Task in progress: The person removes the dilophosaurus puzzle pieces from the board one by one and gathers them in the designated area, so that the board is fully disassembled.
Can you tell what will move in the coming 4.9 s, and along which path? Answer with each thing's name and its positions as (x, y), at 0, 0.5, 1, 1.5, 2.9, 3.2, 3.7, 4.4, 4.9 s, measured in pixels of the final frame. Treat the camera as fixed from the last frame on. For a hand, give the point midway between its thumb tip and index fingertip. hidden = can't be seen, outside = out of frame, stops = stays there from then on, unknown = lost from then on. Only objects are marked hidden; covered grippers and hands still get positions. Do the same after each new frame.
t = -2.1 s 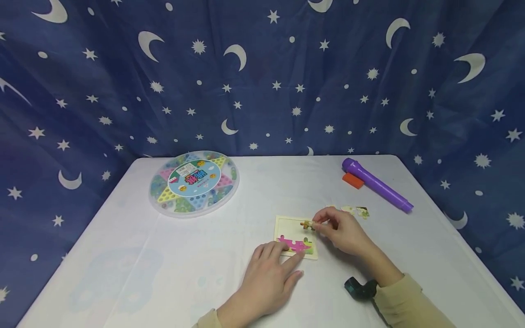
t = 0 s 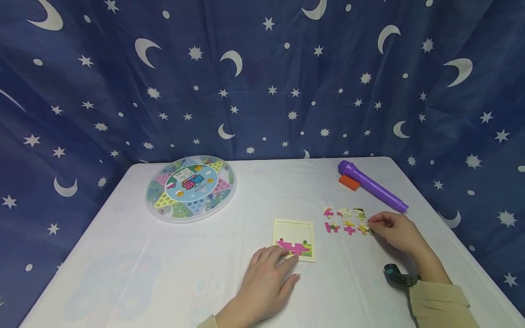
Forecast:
pink corner puzzle piece with green edge: (283, 244) (283, 244) (283, 244) (283, 244) (281, 247) (281, 245) (287, 240) (305, 225) (335, 243)
right hand: (368, 224) (367, 225) (363, 220) (302, 232) (282, 241) (282, 240) (287, 236) (305, 226) (329, 235)

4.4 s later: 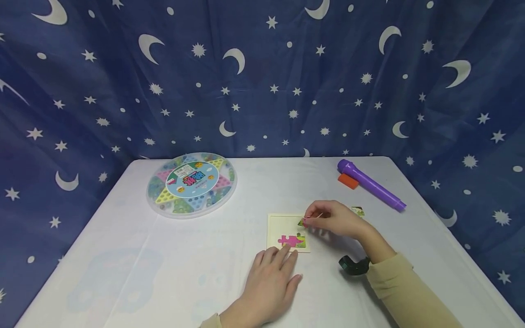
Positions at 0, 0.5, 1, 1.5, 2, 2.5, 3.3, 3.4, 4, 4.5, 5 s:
pink corner puzzle piece with green edge: (304, 221) (333, 239) (336, 242) (335, 243) hidden hidden hidden hidden hidden hidden hidden
left hand: (298, 263) (298, 263) (298, 263) (297, 263) (296, 263) (289, 258) stops
right hand: (304, 222) (328, 231) (334, 234) (330, 233) (310, 237) (292, 239) stops

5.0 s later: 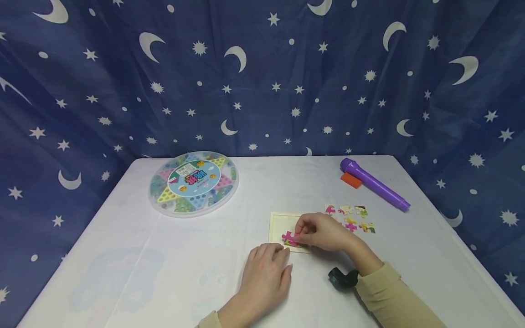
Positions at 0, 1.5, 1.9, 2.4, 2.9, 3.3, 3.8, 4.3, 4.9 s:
pink puzzle piece: (290, 238) (353, 236) (357, 243) stops
right hand: (296, 238) (355, 232) (359, 238) (359, 237) (357, 233) (344, 231) (312, 243) (300, 244) (300, 243)

